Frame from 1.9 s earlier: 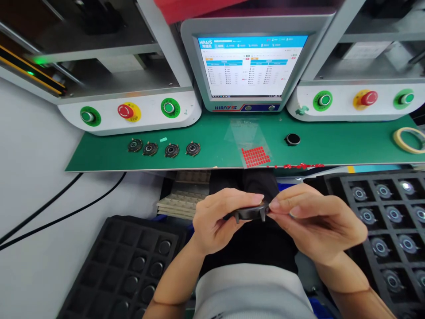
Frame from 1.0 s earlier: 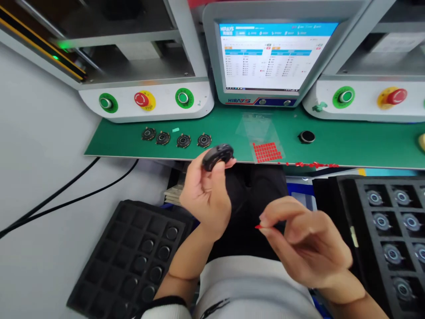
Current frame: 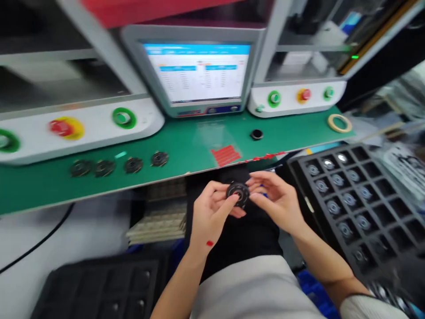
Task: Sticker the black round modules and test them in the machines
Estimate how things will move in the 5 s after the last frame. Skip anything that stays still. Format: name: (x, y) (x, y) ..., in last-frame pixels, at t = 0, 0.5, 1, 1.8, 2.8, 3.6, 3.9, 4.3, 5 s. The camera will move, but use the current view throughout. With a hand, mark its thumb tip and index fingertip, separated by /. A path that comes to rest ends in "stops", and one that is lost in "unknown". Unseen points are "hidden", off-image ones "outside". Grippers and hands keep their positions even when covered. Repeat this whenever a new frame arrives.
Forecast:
black round module: (237, 194) (358, 193) (383, 204) (382, 214) stops
black round module: (256, 134) (256, 134) (256, 134) (237, 164) (234, 204) (237, 212) (236, 211) (236, 213) (232, 212)
small red sticker: (210, 243) (249, 235) (234, 222) (202, 230) hidden hidden hidden hidden hidden
left hand: (239, 190)/(228, 191) (273, 199)/(270, 197) (259, 191)/(257, 193) (228, 186)/(239, 183) (230, 208)/(232, 198) (233, 214)/(236, 202) (233, 215)/(237, 204) (236, 218)/(239, 208) (225, 214)/(227, 204)
right hand: (250, 196)/(251, 178) (366, 194)/(358, 190) (373, 193)/(370, 197) (237, 165)/(237, 151) (248, 205)/(253, 208) (249, 213)/(257, 214) (252, 211)/(257, 215) (254, 213)/(268, 219) (247, 216)/(270, 225)

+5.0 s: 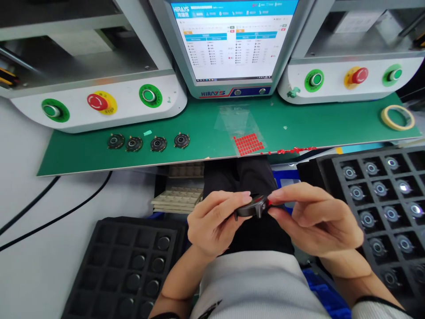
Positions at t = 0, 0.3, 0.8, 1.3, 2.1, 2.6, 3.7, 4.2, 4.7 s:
black round module: (253, 207) (252, 207) (242, 193) (219, 172) (294, 211) outside hidden hidden hidden
small red sticker: hidden hidden hidden hidden (239, 248) hidden (213, 223) hidden hidden
small red sticker: (270, 202) (268, 202) (264, 201) (255, 216) (242, 238) hidden (213, 216) hidden hidden
left hand: (245, 209)/(249, 198) (245, 208)/(250, 197) (234, 194)/(234, 182) (231, 176)/(229, 163) (277, 203)/(268, 196) (263, 193)/(258, 191) (209, 180)/(214, 194) (138, 264)/(135, 264) (145, 258)/(136, 256)
right hand: (269, 215)/(299, 233) (270, 211)/(289, 227) (274, 210)/(294, 242) (236, 225)/(243, 223) (280, 213)/(272, 191) outside (239, 208)/(236, 205) (253, 180)/(257, 178) (254, 180)/(257, 178)

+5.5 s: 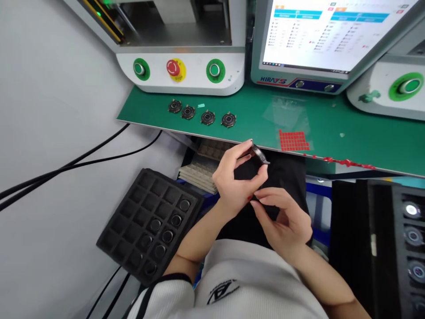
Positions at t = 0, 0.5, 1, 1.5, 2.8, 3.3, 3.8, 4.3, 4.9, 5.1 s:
black round module: (258, 154) (263, 151) (268, 166) (287, 192) (284, 188) (279, 191) (288, 192) (294, 194) (293, 194) (298, 205)
small red sticker: hidden hidden (224, 206) hidden (238, 231) (249, 237) hidden hidden (241, 220) (242, 222)
small red sticker: (250, 198) (268, 198) (290, 197) (288, 205) (280, 188) (278, 193) hidden hidden (291, 182) hidden
left hand: (262, 165)/(250, 143) (262, 164)/(253, 144) (267, 183)/(263, 155) (275, 209)/(297, 181) (280, 199)/(284, 199) (278, 199)/(279, 202) (287, 205)/(294, 194) (291, 205)/(300, 192) (289, 186)/(298, 203) (296, 189)/(299, 203)
right hand: (256, 205)/(259, 204) (257, 202)/(260, 211) (287, 200)/(314, 215) (286, 201)/(310, 205) (276, 200)/(279, 183) (274, 205)/(279, 188) (285, 198)/(285, 189) (292, 197)/(293, 191) (287, 223)/(317, 190) (281, 228)/(324, 198)

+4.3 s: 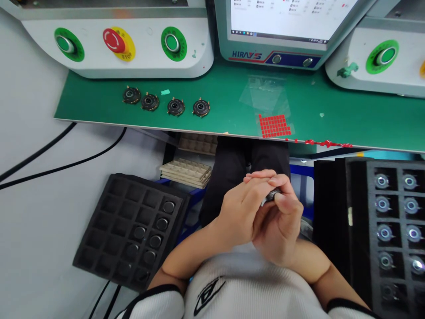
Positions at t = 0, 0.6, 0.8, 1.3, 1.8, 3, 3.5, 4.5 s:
black round module: (271, 197) (268, 198) (272, 207) (271, 219) (274, 201) (242, 117) stops
black round module: (139, 233) (139, 233) (139, 233) (139, 233) (139, 233) (139, 233) (139, 233) (145, 212)
small red sticker: hidden (214, 233) (215, 235) (212, 248) (215, 227) (241, 155) (245, 170) (262, 182)
small red sticker: hidden (266, 182) hidden hidden hidden (243, 111) stops
left hand: (272, 203)/(281, 187) (267, 185)/(279, 200) (274, 188)/(280, 200) (269, 198)/(279, 207) (273, 183)/(281, 197) (233, 133)/(248, 133) (235, 153)/(240, 160) (140, 210)/(148, 210)
right hand: (273, 193)/(272, 189) (268, 224)/(298, 187) (263, 229)/(305, 197) (275, 240)/(297, 226) (270, 221)/(295, 189) (250, 160)/(256, 158) (245, 172)/(259, 172) (258, 185)/(277, 191)

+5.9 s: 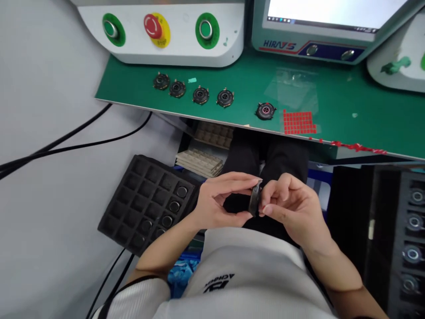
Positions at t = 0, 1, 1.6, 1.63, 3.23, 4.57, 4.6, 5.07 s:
black round module: (255, 200) (262, 204) (254, 176) (255, 176) (315, 190) (345, 214) (345, 215) (336, 224)
small red sticker: (262, 211) hidden (252, 167) (253, 167) hidden hidden hidden hidden
left hand: (254, 214)/(261, 182) (253, 207)/(273, 193) (246, 167)/(264, 173) (247, 167)/(265, 174) unknown
right hand: (261, 207)/(284, 203) (262, 212)/(289, 204) (298, 180)/(301, 182) (297, 180)/(301, 184) (294, 182)/(292, 178) (302, 232)/(387, 202) (304, 236)/(392, 204) (338, 263)/(377, 232)

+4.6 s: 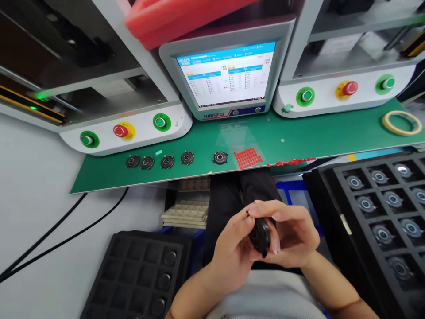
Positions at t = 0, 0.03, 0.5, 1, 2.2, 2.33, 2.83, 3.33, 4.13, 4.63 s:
black round module: (220, 158) (220, 158) (220, 158) (220, 158) (219, 156) (219, 155) (220, 158) (228, 130) (237, 129) (237, 129)
black round module: (260, 236) (260, 236) (256, 246) (255, 238) (262, 139) (260, 141) (259, 143) (254, 126) stops
left hand: (253, 211)/(268, 231) (252, 211)/(269, 232) (250, 219)/(267, 236) (248, 215)/(265, 228) (223, 161)/(222, 152) (223, 160)/(222, 153) (222, 162)/(222, 154) (227, 123)/(227, 124) (230, 127)/(229, 129) unknown
right hand: (252, 261)/(273, 218) (253, 264)/(274, 219) (263, 281)/(269, 244) (254, 272)/(273, 229) (258, 147)/(256, 133) (256, 148)/(256, 135) (253, 146)/(255, 134) (246, 126)/(247, 119) (246, 129)/(246, 121) (247, 130)/(248, 122)

